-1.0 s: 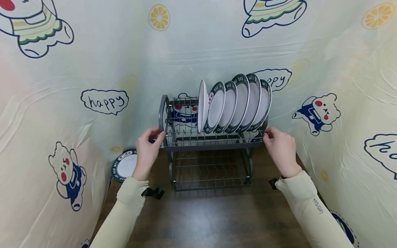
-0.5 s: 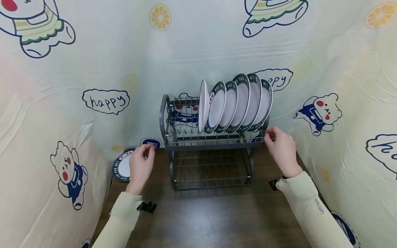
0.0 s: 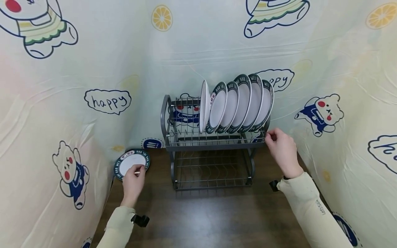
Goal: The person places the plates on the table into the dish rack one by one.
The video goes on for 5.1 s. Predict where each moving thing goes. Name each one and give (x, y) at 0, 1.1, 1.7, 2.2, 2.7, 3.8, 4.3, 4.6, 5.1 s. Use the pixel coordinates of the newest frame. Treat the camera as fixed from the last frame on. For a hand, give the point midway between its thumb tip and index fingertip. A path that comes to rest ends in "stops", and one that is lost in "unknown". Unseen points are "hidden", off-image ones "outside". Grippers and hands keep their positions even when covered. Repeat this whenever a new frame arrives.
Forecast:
left hand: (137, 166) (123, 182) (120, 182) (120, 182) (122, 179) (121, 182) (121, 184) stops

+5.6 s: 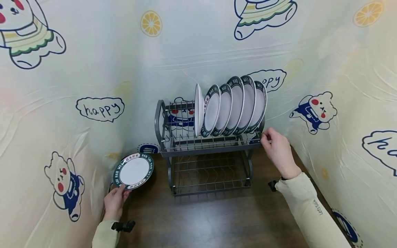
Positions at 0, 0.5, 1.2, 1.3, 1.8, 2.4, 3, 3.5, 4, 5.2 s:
white plate with green lettered rim: (133, 171) (134, 166) (133, 162) (132, 162) (128, 159) (126, 157) (124, 157) (127, 159) (133, 161) (162, 164)
left hand: (118, 187) (116, 182) (112, 177) (111, 176) (104, 173) (99, 169) (93, 168) (93, 168) (97, 171) (125, 169)
right hand: (259, 137) (259, 137) (259, 137) (259, 137) (259, 137) (259, 137) (259, 137) (259, 137) (258, 136) (222, 152)

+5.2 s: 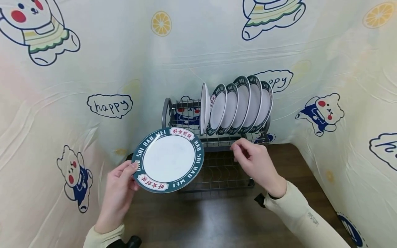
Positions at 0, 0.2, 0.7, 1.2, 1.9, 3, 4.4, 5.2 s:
white plate with green lettered rim: (168, 160) (175, 160) (186, 162) (191, 162) (198, 153) (200, 117) (195, 101) (193, 103)
left hand: (133, 163) (139, 163) (150, 163) (156, 161) (154, 152) (158, 133) stops
right hand: (227, 150) (218, 154) (214, 157) (214, 158) (223, 149) (223, 114) (202, 92) (190, 97)

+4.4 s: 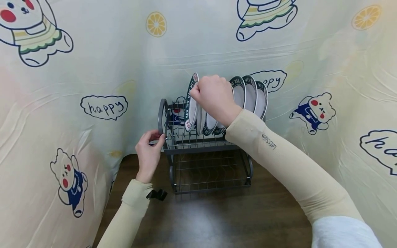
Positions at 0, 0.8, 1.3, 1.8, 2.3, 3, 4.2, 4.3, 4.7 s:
white plate with green lettered rim: (192, 102) (189, 103) (190, 102) (192, 108) stops
right hand: (198, 92) (187, 97) (185, 97) (183, 102) (184, 102) (191, 98) (194, 102) (197, 106) (206, 126)

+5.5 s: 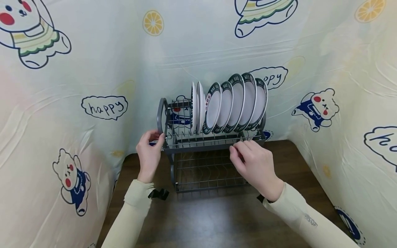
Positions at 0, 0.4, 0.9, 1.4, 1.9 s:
right hand: (228, 151) (229, 160) (232, 170) (231, 175) (231, 178)

